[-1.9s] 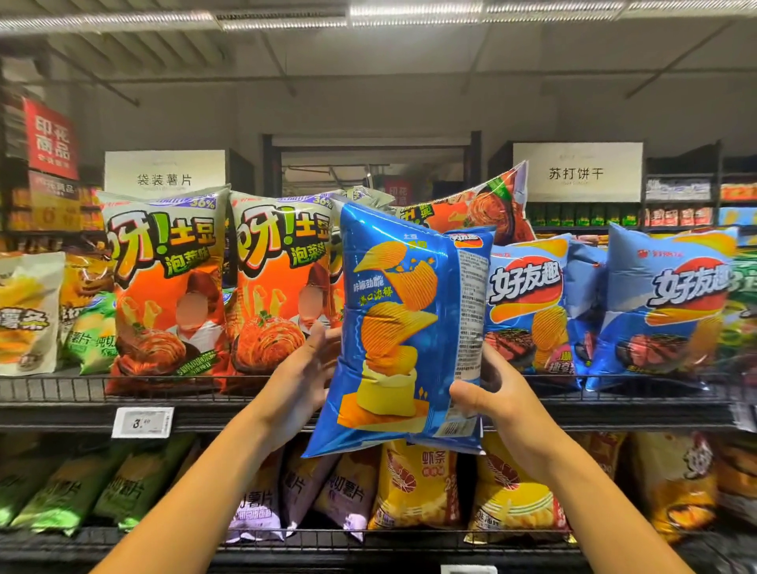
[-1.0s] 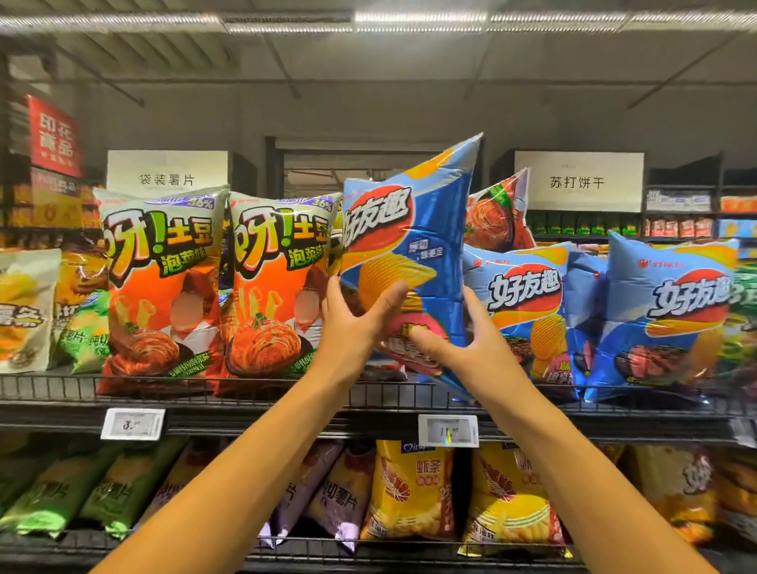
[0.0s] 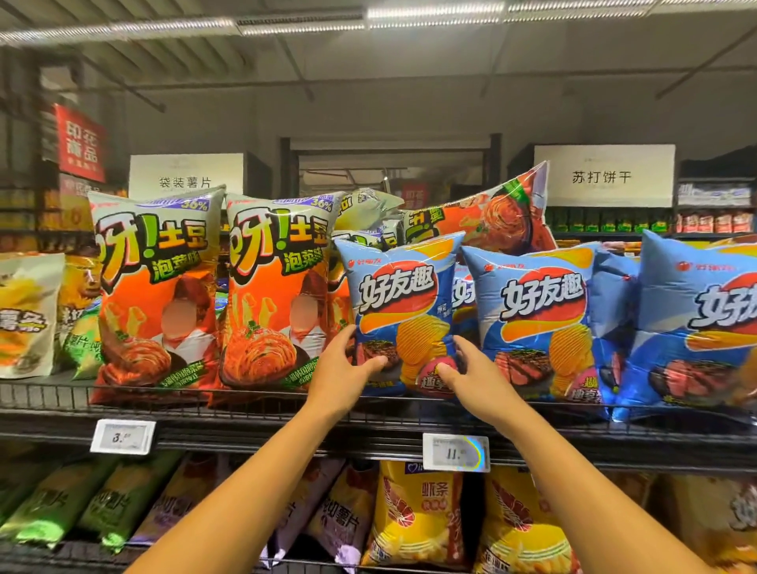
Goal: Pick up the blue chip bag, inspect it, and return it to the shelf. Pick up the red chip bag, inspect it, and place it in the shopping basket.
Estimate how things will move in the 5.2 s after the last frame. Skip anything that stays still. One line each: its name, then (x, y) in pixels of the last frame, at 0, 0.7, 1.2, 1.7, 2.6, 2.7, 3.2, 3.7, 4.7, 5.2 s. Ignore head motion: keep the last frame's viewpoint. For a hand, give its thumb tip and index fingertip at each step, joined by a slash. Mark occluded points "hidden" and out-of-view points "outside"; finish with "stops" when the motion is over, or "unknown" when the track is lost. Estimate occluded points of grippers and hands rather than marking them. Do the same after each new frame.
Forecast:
red chip bag: (156, 296) (156, 296) (156, 296) (156, 296) (109, 244) (103, 238) (78, 279) (102, 329) outside outside
left hand: (385, 356)/(361, 322) (352, 343)/(339, 323) (86, 351)/(91, 333) (90, 335)/(100, 323) (70, 296)/(76, 281) (41, 290)/(68, 276) outside/(27, 271) outside/(35, 314) outside outside/(1, 409)
right hand: (436, 361)/(449, 333) (440, 334)/(449, 306) (285, 330)/(294, 295) (180, 340)/(220, 313) (109, 301)/(154, 276) (89, 303)/(172, 279) (84, 345)/(155, 318) (53, 429)/(166, 363) outside/(42, 348) outside/(5, 347)

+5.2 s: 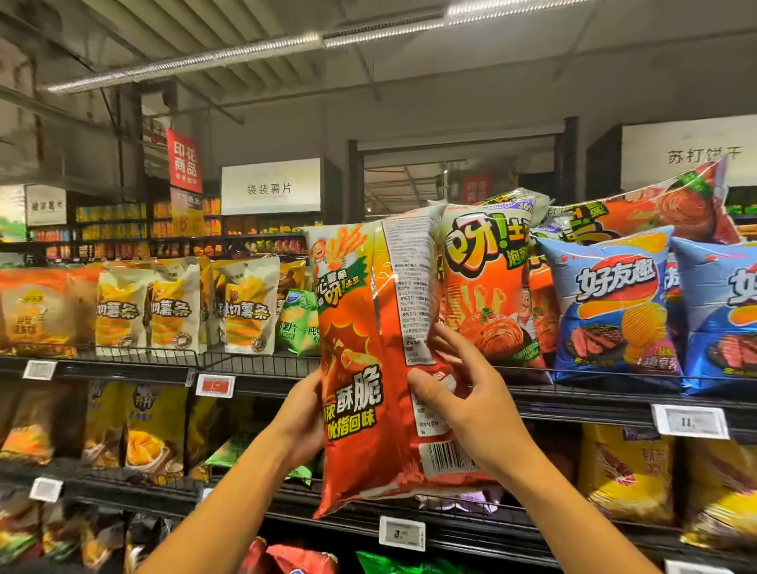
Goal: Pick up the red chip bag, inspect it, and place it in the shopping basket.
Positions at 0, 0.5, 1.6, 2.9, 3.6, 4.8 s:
red chip bag: (384, 361) (357, 346) (369, 343) hidden hidden hidden
left hand: (344, 358)/(376, 369) (304, 344)/(358, 352) (324, 338)/(366, 353) unknown
right hand: (410, 382)/(425, 323) (364, 396)/(387, 325) (366, 361)/(407, 308) unknown

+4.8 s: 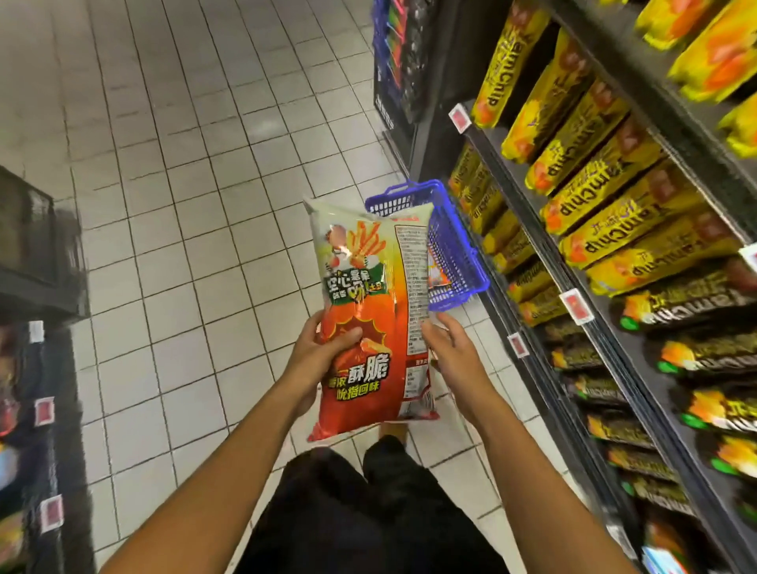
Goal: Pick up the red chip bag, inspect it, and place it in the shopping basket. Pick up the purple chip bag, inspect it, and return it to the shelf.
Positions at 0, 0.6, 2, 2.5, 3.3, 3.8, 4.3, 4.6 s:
red chip bag: (373, 317) (408, 254) (409, 265) (422, 264) (422, 264) hidden hidden hidden
left hand: (362, 334)/(338, 310) (403, 220)/(390, 221) (404, 248)/(403, 249) (378, 249)/(382, 256) (243, 347)/(227, 330) unknown
right hand: (421, 324)/(422, 314) (419, 234)/(430, 223) (422, 263)/(430, 254) (424, 251)/(430, 247) (390, 242)/(373, 226) outside unknown

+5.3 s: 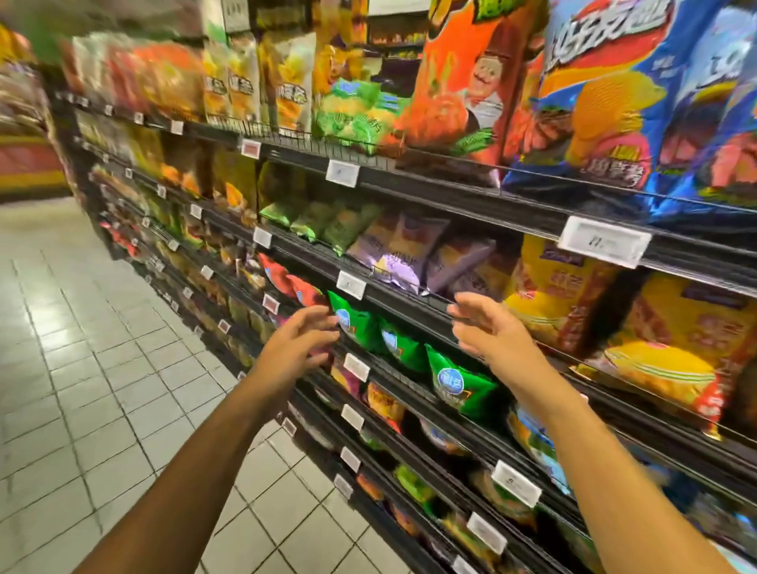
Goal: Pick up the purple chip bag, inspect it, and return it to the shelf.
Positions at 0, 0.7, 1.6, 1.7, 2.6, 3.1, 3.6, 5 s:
purple chip bag: (408, 251) (408, 251) (407, 245) (411, 246) (367, 244) (342, 239) (348, 250) (364, 243)
left hand: (334, 328)/(334, 305) (350, 232)/(352, 224) (372, 216)/(386, 223) (372, 212)/(384, 218) (350, 223)/(360, 226) (322, 238)/(335, 242) (321, 254)/(340, 251) (331, 260)/(353, 226)
right hand: (451, 326)/(450, 298) (420, 256)/(427, 258) (425, 239)/(427, 243) (433, 245)/(432, 253) (389, 241)/(410, 235) (360, 242)/(370, 248) (375, 268)/(379, 264) (395, 281)/(390, 277)

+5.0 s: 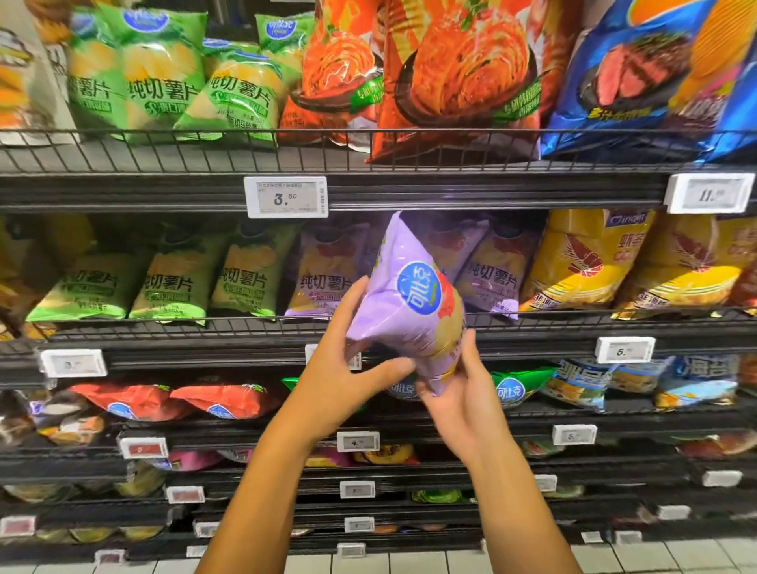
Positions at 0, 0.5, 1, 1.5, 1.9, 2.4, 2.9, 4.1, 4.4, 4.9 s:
purple chip bag: (412, 302) (392, 321) (386, 339) (382, 311) (386, 334) (395, 321) (350, 333) (400, 304) (403, 262) (398, 269)
left hand: (406, 363)/(376, 284) (354, 367)/(352, 330) (373, 403)/(365, 370) (345, 352)/(329, 310) (344, 352)/(330, 311) (347, 341)/(343, 329) (342, 327)/(353, 307) (374, 292)/(376, 282) (372, 255)/(363, 265) (370, 275)/(357, 289)
right hand: (464, 330)/(430, 325) (438, 348)/(452, 312) (406, 365)/(454, 291) (429, 358)/(439, 328) (432, 373)/(444, 326) (420, 374)/(445, 326) (374, 416)/(388, 333) (423, 323)/(424, 307) (429, 272)/(432, 279) (420, 284)/(447, 293)

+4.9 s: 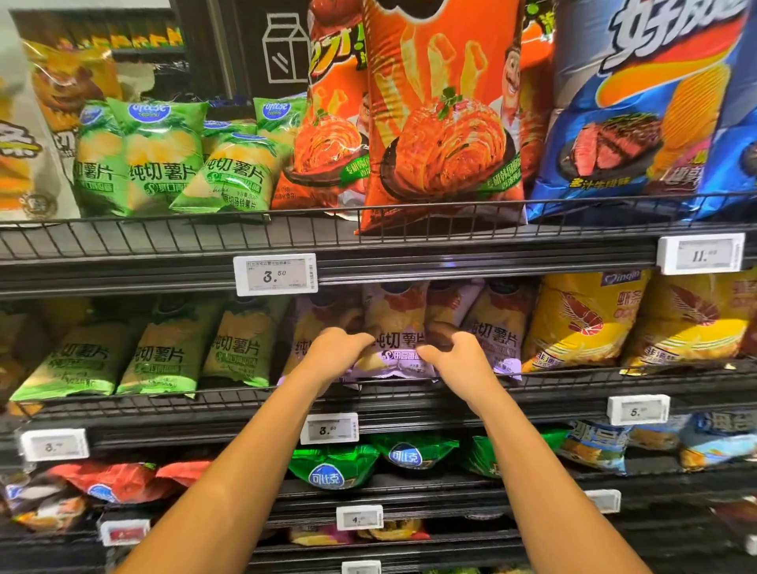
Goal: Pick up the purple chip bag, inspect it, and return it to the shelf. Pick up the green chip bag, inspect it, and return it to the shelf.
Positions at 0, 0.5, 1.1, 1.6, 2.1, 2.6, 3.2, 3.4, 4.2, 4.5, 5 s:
green chip bag: (245, 341) (245, 341) (245, 341) (245, 341) (238, 336) (203, 385) (187, 464) (197, 464) (228, 503) (199, 477) (163, 496)
left hand: (365, 339)/(351, 356) (359, 341)/(354, 342) (173, 398)/(171, 384) (72, 374)/(71, 359) (82, 362)/(84, 350) (104, 395)/(129, 362) (169, 444)/(181, 440) (167, 450)/(185, 439) (183, 512)/(168, 446) (135, 502)/(155, 472) (94, 506)/(130, 480)
right hand: (417, 347)/(445, 356) (417, 352)/(426, 328) (366, 347)/(369, 318) (251, 332)/(257, 340) (258, 350)/(259, 361) (203, 403)/(246, 375) (235, 511)/(260, 461) (251, 523)/(257, 483) (311, 520)/(311, 486) (261, 510)/(274, 474) (228, 500)/(242, 473)

